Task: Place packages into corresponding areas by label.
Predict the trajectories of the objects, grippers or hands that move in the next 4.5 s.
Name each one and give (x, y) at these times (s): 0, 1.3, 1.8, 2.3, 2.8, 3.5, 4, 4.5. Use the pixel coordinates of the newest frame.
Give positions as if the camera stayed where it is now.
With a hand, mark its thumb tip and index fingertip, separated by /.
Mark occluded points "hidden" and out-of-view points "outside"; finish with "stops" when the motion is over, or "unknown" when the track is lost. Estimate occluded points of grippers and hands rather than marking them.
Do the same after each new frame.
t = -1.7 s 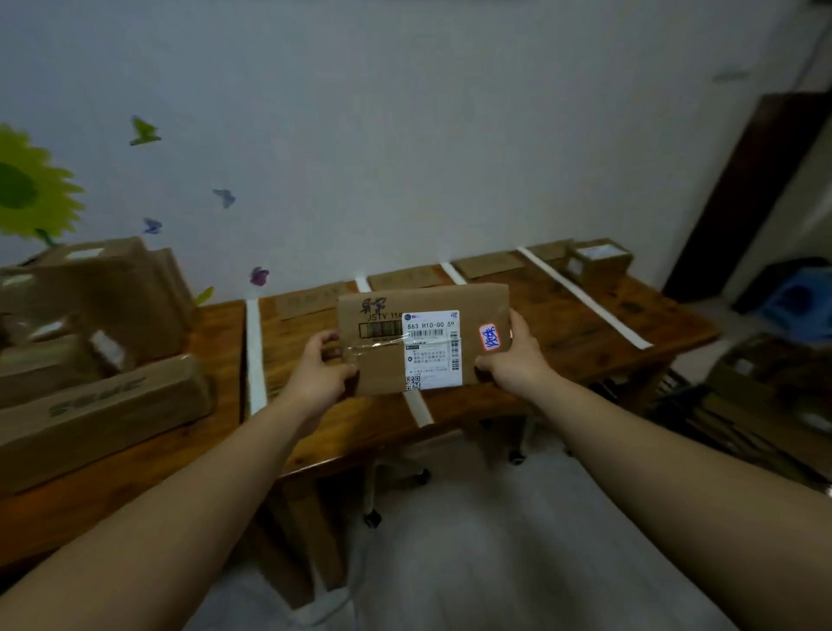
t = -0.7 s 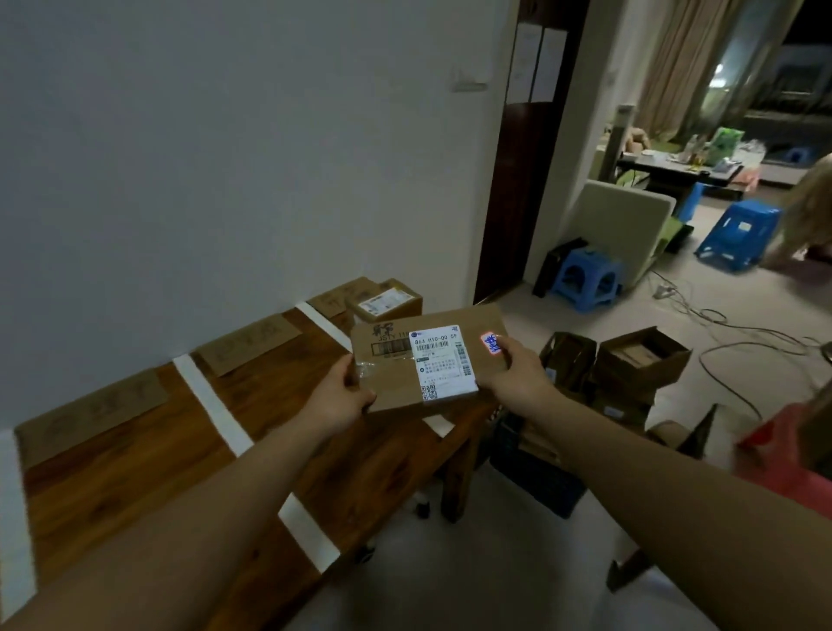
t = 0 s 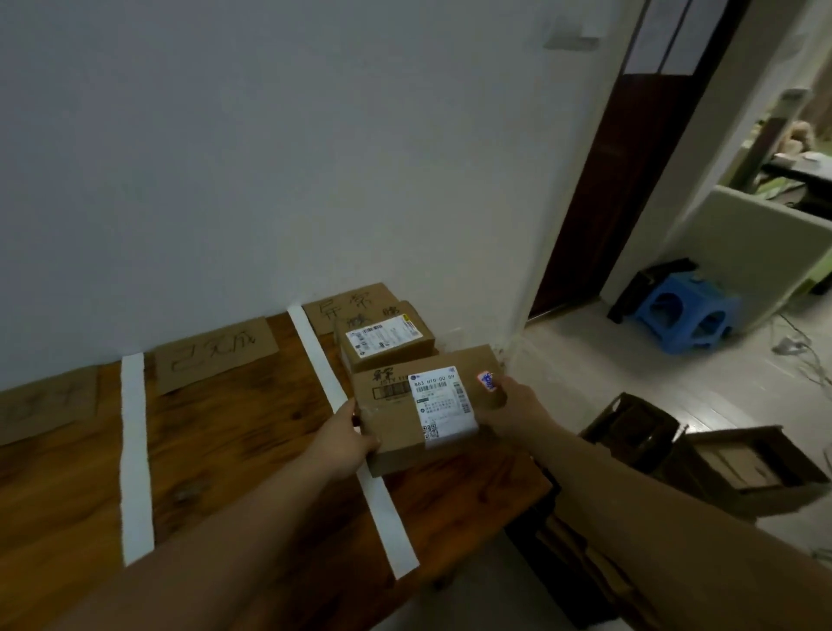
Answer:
flat cardboard box with shipping label and red-blue sticker: (429, 406) hidden hidden hidden hidden hidden hidden (434, 374)
left hand: (377, 436)/(363, 395) outside unknown
right hand: (472, 412)/(491, 375) outside unknown

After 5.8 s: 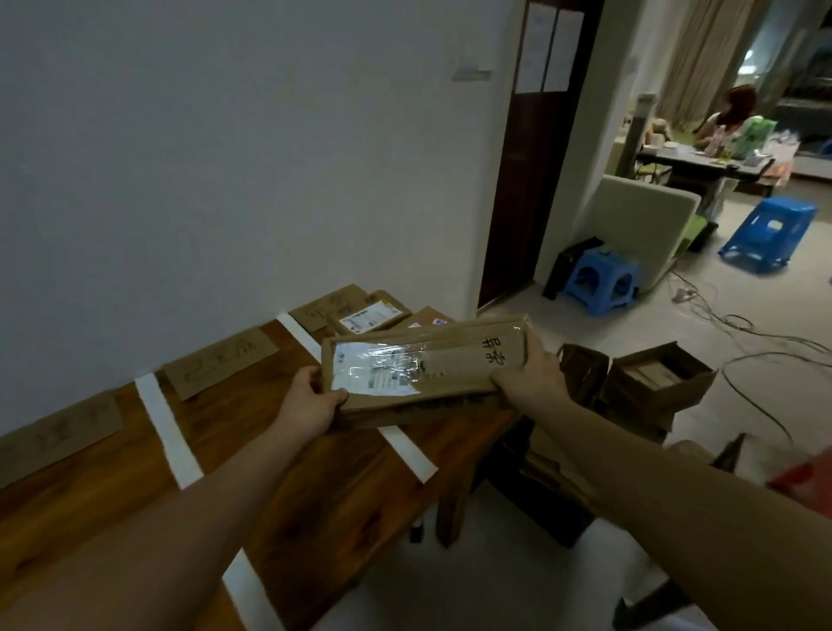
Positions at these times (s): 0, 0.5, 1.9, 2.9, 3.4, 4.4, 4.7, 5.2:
long narrow taped cardboard box: (426, 372) (478, 382) (458, 392) stops
left hand: (344, 388)/(322, 365) (421, 421)/(387, 411) (198, 571)/(86, 591) unknown
right hand: (494, 371)/(522, 322) (519, 366)/(516, 334) (291, 420)/(278, 374) unknown

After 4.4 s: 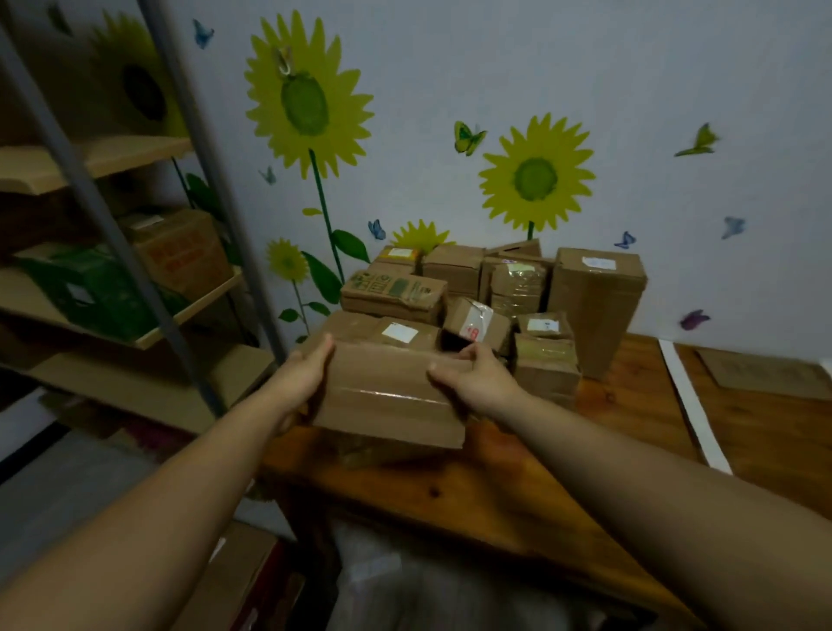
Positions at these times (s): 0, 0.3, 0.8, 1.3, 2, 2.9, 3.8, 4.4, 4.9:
cardboard box with red dots: (390, 393) (430, 351) (763, 398) outside hidden outside outside outside hidden
left hand: (334, 334)/(313, 349) (359, 380)/(349, 352) (664, 420)/(640, 365) outside outside outside outside outside outside
right hand: (427, 361)/(455, 355) (480, 393)/(512, 346) outside unknown

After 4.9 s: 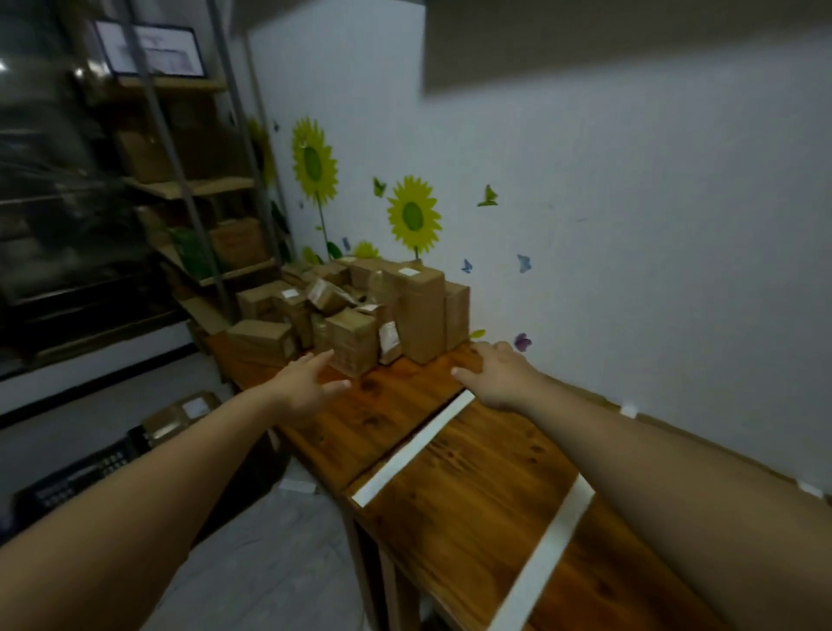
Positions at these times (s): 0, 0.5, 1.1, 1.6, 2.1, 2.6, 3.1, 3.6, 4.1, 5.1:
square cardboard box with green and red print, marked 9817: (298, 273) (298, 273) (298, 273) (306, 272) (298, 270) (264, 232) (252, 202) (240, 215) (267, 282) (556, 504)
left hand: (353, 378)/(331, 346) (247, 314)/(234, 297) (238, 258)/(235, 248) (292, 260)/(291, 256) (293, 255)/(293, 263) (259, 207)/(271, 212) (249, 221)/(255, 208) (248, 247)/(259, 227) (277, 299)/(307, 273) (535, 495)/(570, 472)
right hand: (448, 365)/(472, 343) (318, 304)/(338, 293) (290, 268)/(311, 262) (315, 269)/(341, 268) (308, 260)/(334, 263) (282, 210)/(303, 214) (268, 218)/(292, 207) (247, 247)/(278, 230) (263, 324)/(300, 317) (582, 573)/outside

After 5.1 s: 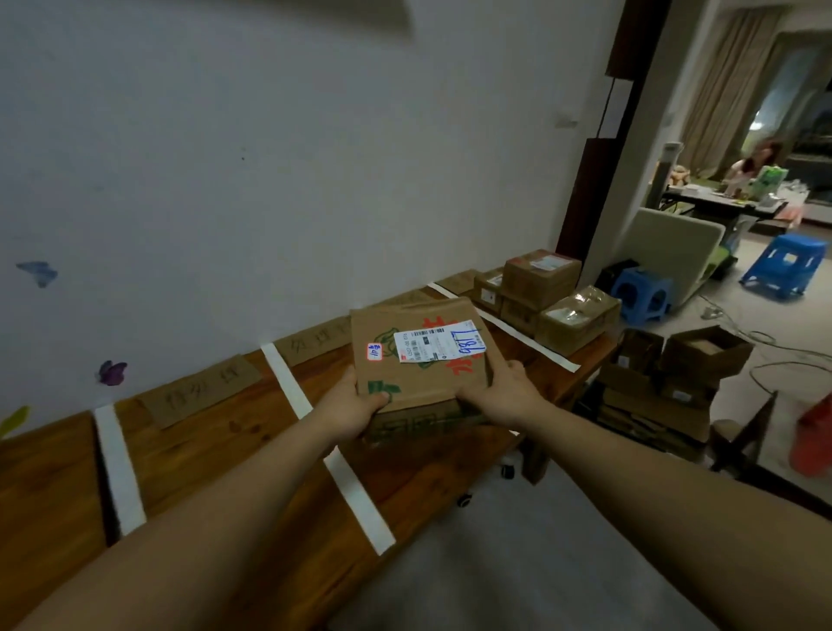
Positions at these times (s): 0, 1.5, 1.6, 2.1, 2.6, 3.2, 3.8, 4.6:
square cardboard box with green and red print, marked 9817: (420, 366) (453, 335) (453, 333) (451, 319) stops
left hand: (388, 390)/(376, 363) (473, 340)/(453, 318) (472, 333)/(448, 313) (355, 338)/(305, 322) outside outside outside outside
right hand: (450, 381)/(482, 341) (494, 322)/(490, 308) (493, 318)/(488, 307) (391, 301)/(377, 286) (90, 448)/(73, 393) outside outside outside

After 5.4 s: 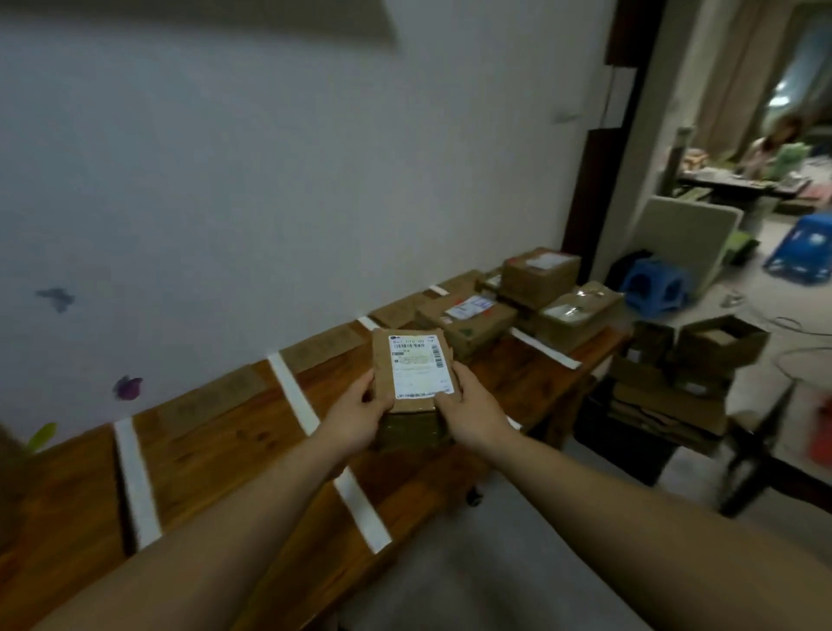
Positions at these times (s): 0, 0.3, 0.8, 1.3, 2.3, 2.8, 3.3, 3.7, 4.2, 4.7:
small taped cardboard box with large white label: (413, 386) (529, 350) (527, 357) (521, 358) hidden hidden hidden hidden hidden hidden
left hand: (393, 384)/(381, 358) (530, 359)/(503, 336) (532, 352)/(507, 344) (541, 358)/(516, 341) (391, 411)/(333, 407) outside outside outside outside outside
right hand: (432, 382)/(435, 354) (556, 339)/(558, 319) (548, 337)/(543, 331) (545, 357)/(538, 334) (417, 381)/(393, 360) (125, 521)/(107, 471) outside outside outside outside

